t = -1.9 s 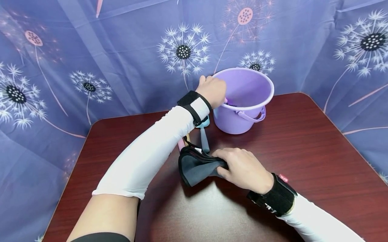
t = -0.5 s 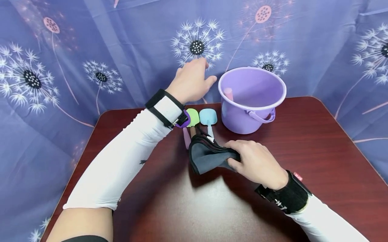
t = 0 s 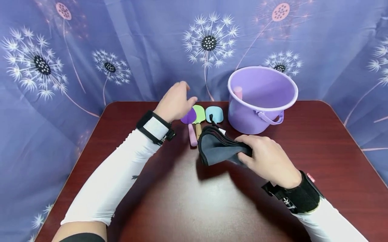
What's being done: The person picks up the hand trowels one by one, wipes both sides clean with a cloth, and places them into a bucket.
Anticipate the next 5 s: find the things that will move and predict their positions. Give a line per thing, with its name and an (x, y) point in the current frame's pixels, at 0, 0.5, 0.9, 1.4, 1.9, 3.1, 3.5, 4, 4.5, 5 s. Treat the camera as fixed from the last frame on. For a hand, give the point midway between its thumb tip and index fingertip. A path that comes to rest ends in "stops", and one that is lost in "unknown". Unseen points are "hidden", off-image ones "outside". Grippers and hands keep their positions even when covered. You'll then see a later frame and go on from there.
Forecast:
purple trowel with pink handle: (190, 125) (188, 124) (187, 124) (182, 123) (181, 118) (222, 121) (227, 121) (209, 135) (208, 131) (208, 130)
folded gray cloth with black trim: (222, 147) (224, 144) (224, 144) (224, 145) (223, 137) (212, 134) (214, 130) (227, 119) (240, 109) (246, 104)
left hand: (195, 95) (191, 127) (186, 131) (179, 129) (173, 128) (189, 145) (195, 147) (195, 147) (192, 144) (191, 143)
right hand: (240, 149) (240, 147) (241, 147) (240, 146) (241, 138) (230, 133) (232, 132) (242, 128) (255, 121) (263, 115)

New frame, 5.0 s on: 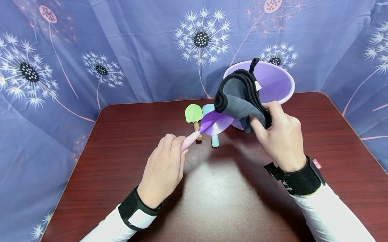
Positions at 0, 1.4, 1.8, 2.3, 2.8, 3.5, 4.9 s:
purple trowel with pink handle: (201, 131) (206, 138) (202, 140) (205, 138) (204, 135) (203, 134) (200, 138)
folded gray cloth with black trim: (241, 101) (214, 122) (214, 124) (216, 122) (226, 111) (232, 105) (211, 126)
left hand: (187, 144) (194, 149) stops
right hand: (259, 112) (223, 133) (221, 135) (227, 128) (240, 120) (252, 113) (219, 138)

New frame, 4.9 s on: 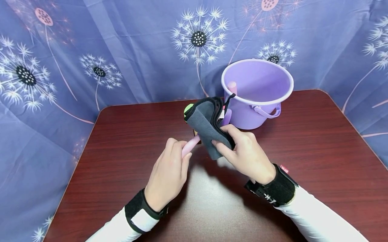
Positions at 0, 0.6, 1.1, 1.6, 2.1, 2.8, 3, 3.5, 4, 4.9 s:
folded gray cloth with black trim: (209, 126) (207, 127) (204, 126) (209, 123) (217, 115) (225, 107) (219, 112) (210, 121) (209, 125) (208, 127)
right hand: (218, 138) (218, 137) (225, 133) (230, 127) (238, 120) (246, 116) (238, 121) (224, 133) (216, 136) (214, 138)

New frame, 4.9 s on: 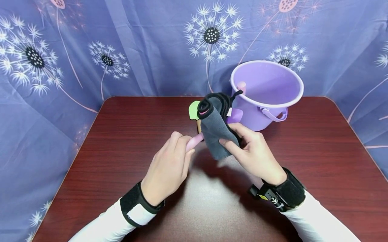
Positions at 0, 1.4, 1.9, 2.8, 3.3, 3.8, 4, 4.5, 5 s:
purple trowel with pink handle: (202, 136) (205, 132) (207, 133) (207, 143) (222, 115) (227, 116) (207, 143) (214, 138) (215, 138)
folded gray cloth with black trim: (217, 125) (232, 113) (239, 108) (215, 125) (208, 129) (211, 128) (218, 121) (241, 104) (253, 97)
left hand: (194, 146) (192, 146) (194, 147) (199, 152) (194, 143) (194, 152) stops
right hand: (222, 136) (249, 121) (257, 118) (227, 134) (224, 138) (233, 131) (239, 127) (259, 114) (270, 109)

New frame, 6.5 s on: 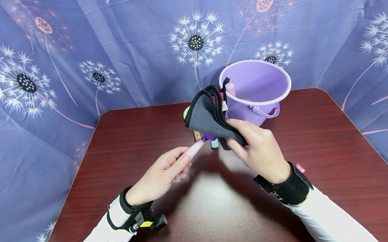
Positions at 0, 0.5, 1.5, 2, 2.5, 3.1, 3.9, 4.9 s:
purple trowel with pink handle: (203, 140) (191, 151) (199, 142) (199, 141) (200, 140) (200, 137) (187, 145) (188, 135)
folded gray cloth with black trim: (212, 117) (206, 129) (229, 108) (235, 101) (234, 102) (218, 114) (201, 128) (214, 133)
left hand: (194, 159) (186, 160) (188, 156) (187, 155) (188, 155) (192, 154) (183, 155) (180, 150)
right hand: (230, 130) (226, 134) (249, 112) (251, 111) (245, 115) (233, 128) (220, 138) (236, 124)

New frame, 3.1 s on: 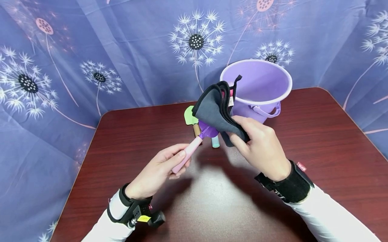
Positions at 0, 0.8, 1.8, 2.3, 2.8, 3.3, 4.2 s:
purple trowel with pink handle: (201, 136) (188, 144) (189, 134) (192, 139) (195, 140) (197, 140) (191, 140)
folded gray cloth with black trim: (219, 113) (202, 127) (215, 132) (227, 117) (228, 106) (226, 107) (204, 127)
left hand: (193, 153) (185, 154) (181, 149) (180, 153) (183, 154) (187, 155) (186, 156)
right hand: (234, 126) (222, 137) (237, 122) (248, 113) (246, 112) (238, 121) (218, 140)

